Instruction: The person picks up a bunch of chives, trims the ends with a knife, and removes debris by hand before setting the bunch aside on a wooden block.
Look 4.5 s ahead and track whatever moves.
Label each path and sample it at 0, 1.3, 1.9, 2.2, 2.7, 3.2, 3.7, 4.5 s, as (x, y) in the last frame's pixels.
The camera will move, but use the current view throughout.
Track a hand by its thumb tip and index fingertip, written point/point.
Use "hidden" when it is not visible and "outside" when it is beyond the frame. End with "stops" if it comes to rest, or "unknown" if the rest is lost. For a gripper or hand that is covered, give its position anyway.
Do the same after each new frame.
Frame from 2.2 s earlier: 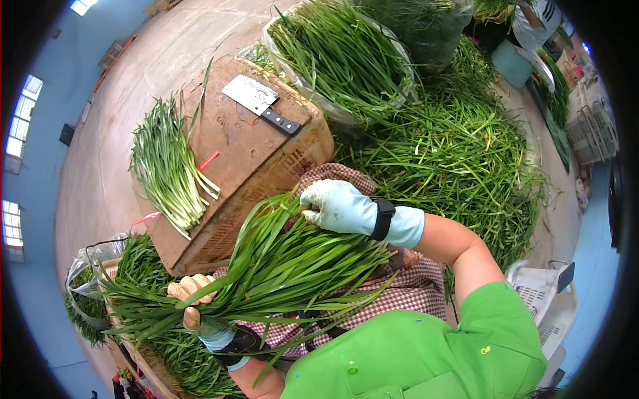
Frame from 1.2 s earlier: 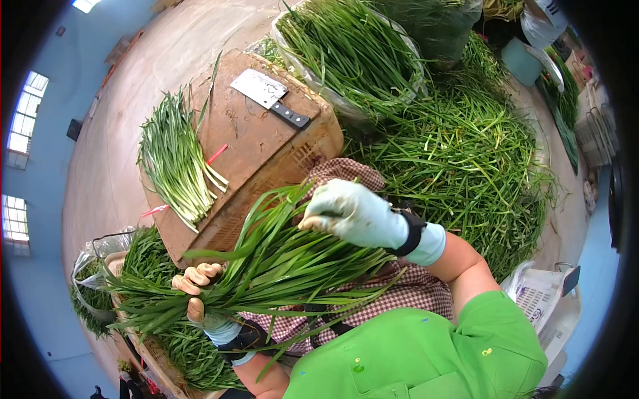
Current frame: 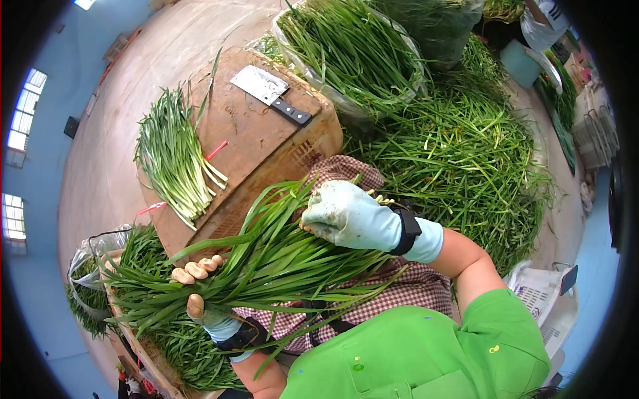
large bunch of long green chives: (268, 261) (270, 262) (287, 262) (288, 261) (265, 254) (474, 84) (336, 108) (248, 159)
left hand: (196, 301)/(187, 281) (198, 304)/(187, 280) (197, 306)/(188, 291) (201, 310)/(193, 298) (196, 261)/(188, 241) (34, 208)/(30, 154) (186, 254)/(184, 203) (271, 241)/(271, 221)
right hand: (314, 227)/(311, 222) (322, 208)/(321, 202) (365, 210)/(366, 206) (392, 176)/(388, 179) (334, 259)/(311, 149) (505, 13)/outside outside (253, 41)/(233, 21)

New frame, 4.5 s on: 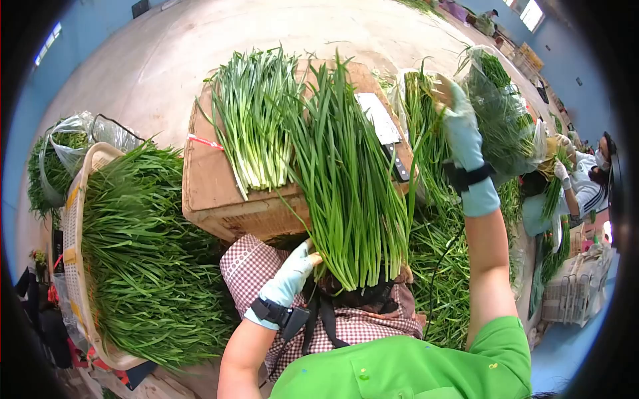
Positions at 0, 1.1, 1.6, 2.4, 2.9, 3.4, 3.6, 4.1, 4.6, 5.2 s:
large bunch of long green chives: (346, 175) (357, 199) (349, 207) (350, 190) (353, 186) (352, 184) (350, 181) (343, 179) (345, 188) (348, 188)
left hand: (324, 255)/(325, 237) (314, 244)/(328, 240) (354, 262)/(330, 236) (344, 256)/(341, 241) (343, 258)/(342, 245) (347, 267)/(340, 246) (345, 264)/(336, 244) (348, 265)/(337, 244) (333, 261)/(332, 245) (313, 259)/(330, 249)
right hand: (439, 104)/(437, 76) (375, 305)/(363, 313) (427, 151)/(357, 185) (373, 255)/(358, 262) (335, 281)/(348, 280) (343, 254)/(337, 236) (330, 250)/(326, 239) (366, 229)/(362, 229) (422, 268)/(420, 260) (363, 273)/(362, 262)

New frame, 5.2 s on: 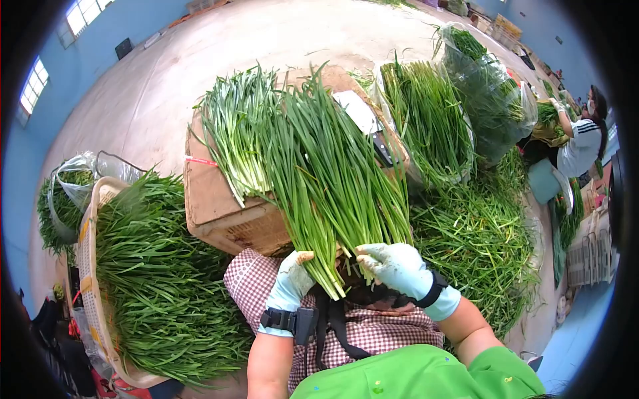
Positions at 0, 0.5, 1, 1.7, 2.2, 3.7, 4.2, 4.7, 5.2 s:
large bunch of long green chives: (334, 180) (336, 174) (337, 181) (340, 180) (340, 183) (338, 185) (338, 188) (339, 187) (323, 172)
left hand: (312, 254)/(329, 243) (319, 243)/(332, 235) (330, 249)/(333, 242) (342, 241)/(341, 234) (337, 246)/(341, 238) (337, 242)/(339, 237) (338, 239)/(342, 235) (327, 235)/(335, 237) (336, 241)/(325, 228)
right hand: (361, 259)/(361, 250) (344, 265)/(349, 266) (370, 263)/(376, 265) (368, 246)/(379, 246) (365, 255)/(371, 244) (340, 282)/(348, 287) (379, 274)/(375, 278) (358, 272)/(364, 272) (341, 191)/(331, 183)

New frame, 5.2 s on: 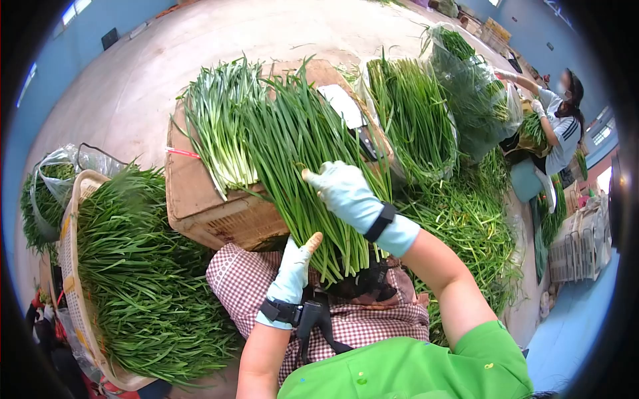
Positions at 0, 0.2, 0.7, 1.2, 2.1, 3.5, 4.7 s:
large bunch of long green chives: (308, 165) (306, 172) (321, 174) (308, 163) (327, 171) (314, 170) (376, 145)
left hand: (320, 235)/(309, 222) (319, 237)/(308, 222) (330, 236)/(313, 221) (320, 232)/(318, 226) (339, 226)/(331, 217) (311, 223)/(321, 218) (385, 212)/(375, 193)
right hand: (326, 184)/(316, 177) (322, 160)/(319, 161) (479, 174)/(486, 151) (306, 180)/(308, 161) (346, 247)/(354, 239) (367, 188)/(373, 156) (390, 196)/(383, 185)

